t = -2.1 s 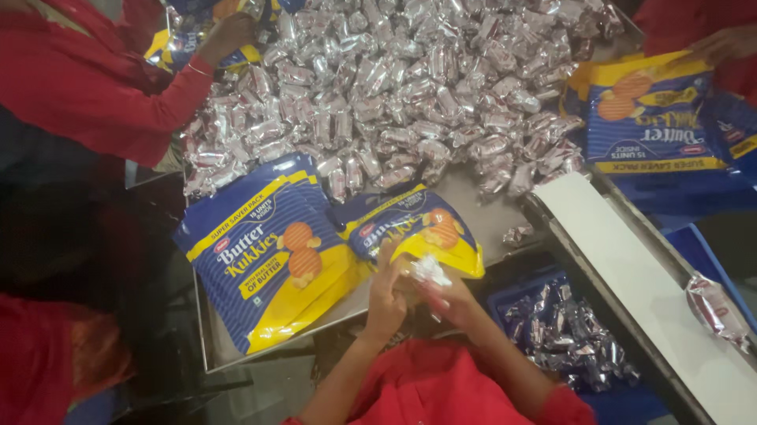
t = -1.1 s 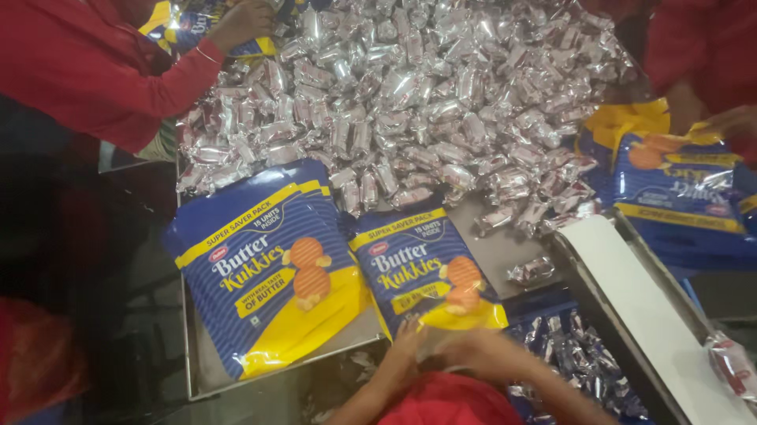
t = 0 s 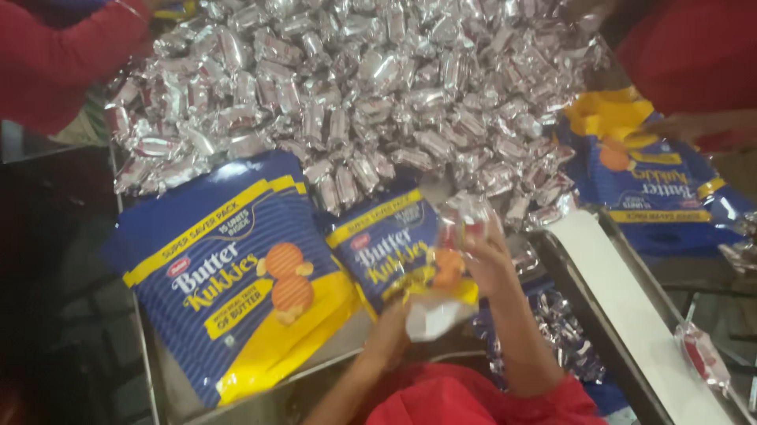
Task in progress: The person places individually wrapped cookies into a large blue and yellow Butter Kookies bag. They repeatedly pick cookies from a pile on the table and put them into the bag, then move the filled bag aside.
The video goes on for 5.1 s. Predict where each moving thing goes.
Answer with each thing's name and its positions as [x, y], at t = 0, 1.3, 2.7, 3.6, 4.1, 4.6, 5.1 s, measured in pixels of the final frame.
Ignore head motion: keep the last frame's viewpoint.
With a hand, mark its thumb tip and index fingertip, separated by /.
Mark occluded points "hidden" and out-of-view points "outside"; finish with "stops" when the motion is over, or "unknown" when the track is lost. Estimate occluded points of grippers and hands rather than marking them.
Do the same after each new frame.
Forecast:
blue and yellow Butter Kukkies bag: [400, 257] [394, 252] [403, 252] [401, 273] [388, 271] [222, 1] [183, 27]
blue and yellow Butter Kukkies bag: [234, 287] [234, 287] [234, 287] [234, 287] [234, 287] [261, 269] [280, 264]
left hand: [402, 331]/[411, 301] [395, 332]/[406, 293] [405, 341]/[429, 310] [408, 338]/[423, 314] [440, 328]/[449, 332] [334, 311]/[324, 274] [353, 308]/[347, 267]
right hand: [467, 246]/[467, 213] [427, 287]/[427, 269] [429, 306]/[430, 292] [398, 329]/[397, 307] [436, 306]/[450, 276] [277, 30]/[256, 5] [323, 187]/[339, 143]

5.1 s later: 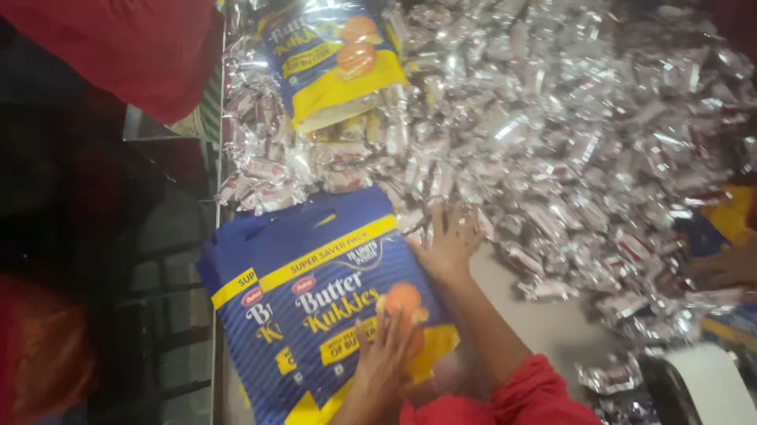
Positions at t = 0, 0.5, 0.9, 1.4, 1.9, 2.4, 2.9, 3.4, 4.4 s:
blue and yellow Butter Kukkies bag: [349, 301] [356, 296] [336, 267] [306, 271] [316, 306] [362, 332] [389, 343] [375, 322] [384, 348]
stack of empty blue and yellow bags: [284, 325] [284, 325] [284, 325] [284, 325] [284, 325] [299, 348] [314, 336] [315, 364] [315, 364]
handful of silver wrapped cookies: hidden hidden hidden hidden hidden hidden hidden [474, 258] [499, 334]
left hand: [407, 367]/[411, 323] [377, 382]/[376, 350] [331, 329]/[330, 315] [297, 341]/[306, 322] [317, 359]/[314, 335] [380, 332]/[361, 294] [378, 323]/[363, 286] [341, 407]/[347, 403] [388, 370]/[381, 362]
right hand: [409, 235]/[437, 196] [449, 294]/[466, 266] [448, 264]/[462, 229] [406, 292]/[399, 268] [291, 260]/[285, 225] [380, 274]/[371, 247] [451, 273]/[465, 246] [450, 290]/[463, 245] [471, 355]/[498, 300]

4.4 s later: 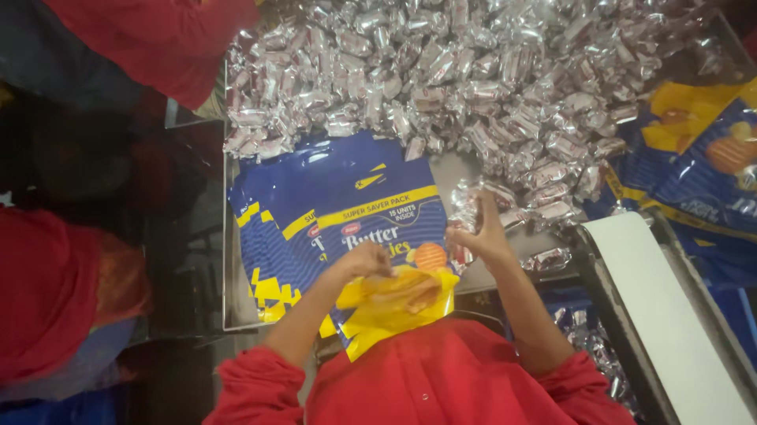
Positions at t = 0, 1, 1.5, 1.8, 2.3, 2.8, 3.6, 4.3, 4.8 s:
blue and yellow Butter Kukkies bag: [384, 254] [386, 227] [365, 194] [351, 201] [352, 187] [358, 167] [383, 189] [368, 199] [355, 189]
handful of silver wrapped cookies: [471, 213] [439, 233] [400, 265] hidden hidden hidden hidden hidden hidden
handful of silver wrapped cookies: hidden hidden hidden hidden hidden [505, 229] [408, 231] hidden hidden
left hand: [391, 273]/[385, 269] [363, 253]/[371, 216] [384, 253]/[374, 207] [404, 276]/[427, 243] [386, 257]/[405, 234] [353, 244]/[362, 210] [371, 240]/[388, 186] [363, 271]/[385, 241] [376, 254]/[385, 228]
right hand: [447, 232]/[468, 187] [434, 265]/[447, 210] [406, 296]/[387, 243] [380, 232]/[364, 203] [378, 212]/[366, 191] [483, 238]/[525, 215] [420, 250]/[401, 212] [358, 215]/[357, 194] [355, 216]/[356, 203]

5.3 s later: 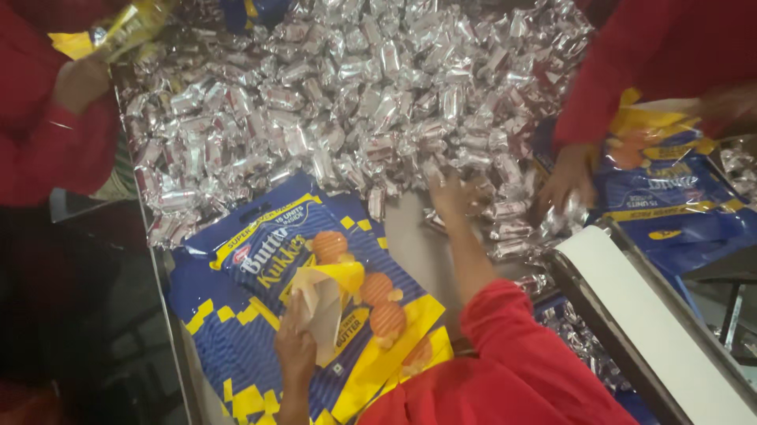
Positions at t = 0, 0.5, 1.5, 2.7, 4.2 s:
blue and yellow Butter Kukkies bag: [287, 257] [300, 263] [319, 254] [314, 254] [293, 253]
handful of silver wrapped cookies: [447, 183] [451, 199] [353, 292] hidden hidden
handful of silver wrapped cookies: hidden hidden hidden [383, 259] [312, 316]
left hand: [301, 334]/[297, 292] [312, 346]/[310, 306] [339, 302]/[328, 271] [331, 319]/[336, 278] [317, 307]/[304, 291]
right hand: [433, 180]/[455, 169] [423, 211]/[448, 182] [380, 321]/[346, 270] [385, 273]/[383, 243] [329, 337]/[312, 305]

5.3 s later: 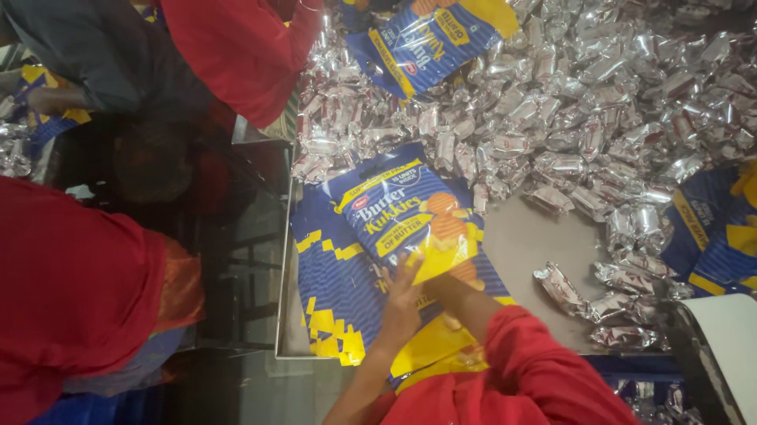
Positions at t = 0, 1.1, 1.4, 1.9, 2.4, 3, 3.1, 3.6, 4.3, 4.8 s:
blue and yellow Butter Kukkies bag: [400, 218] [400, 220] [410, 222] [403, 206] [383, 212] [374, 210] [386, 213] [393, 203] [385, 219] [375, 208]
handful of silver wrapped cookies: hidden [517, 242] [426, 264] hidden hidden hidden hidden hidden hidden hidden
handful of silver wrapped cookies: hidden hidden hidden hidden hidden [548, 234] [541, 247] [552, 188] [427, 268] [423, 275]
left hand: [411, 291]/[422, 280] [406, 285]/[415, 258] [414, 282]/[416, 253] [424, 289]/[436, 267] [410, 297]/[429, 272] [407, 293]/[425, 268] [412, 294]/[429, 269] [407, 276]/[424, 242] [421, 273]/[410, 240] [431, 287]/[421, 262]
right hand: [392, 270]/[382, 254] [497, 254]/[508, 232] [422, 277]/[423, 253] [426, 239]/[428, 211] [465, 253]/[466, 233] [508, 241]/[551, 218] [509, 253]/[547, 225] [516, 227]/[529, 181] [430, 298]/[417, 249] [423, 290]/[418, 255]

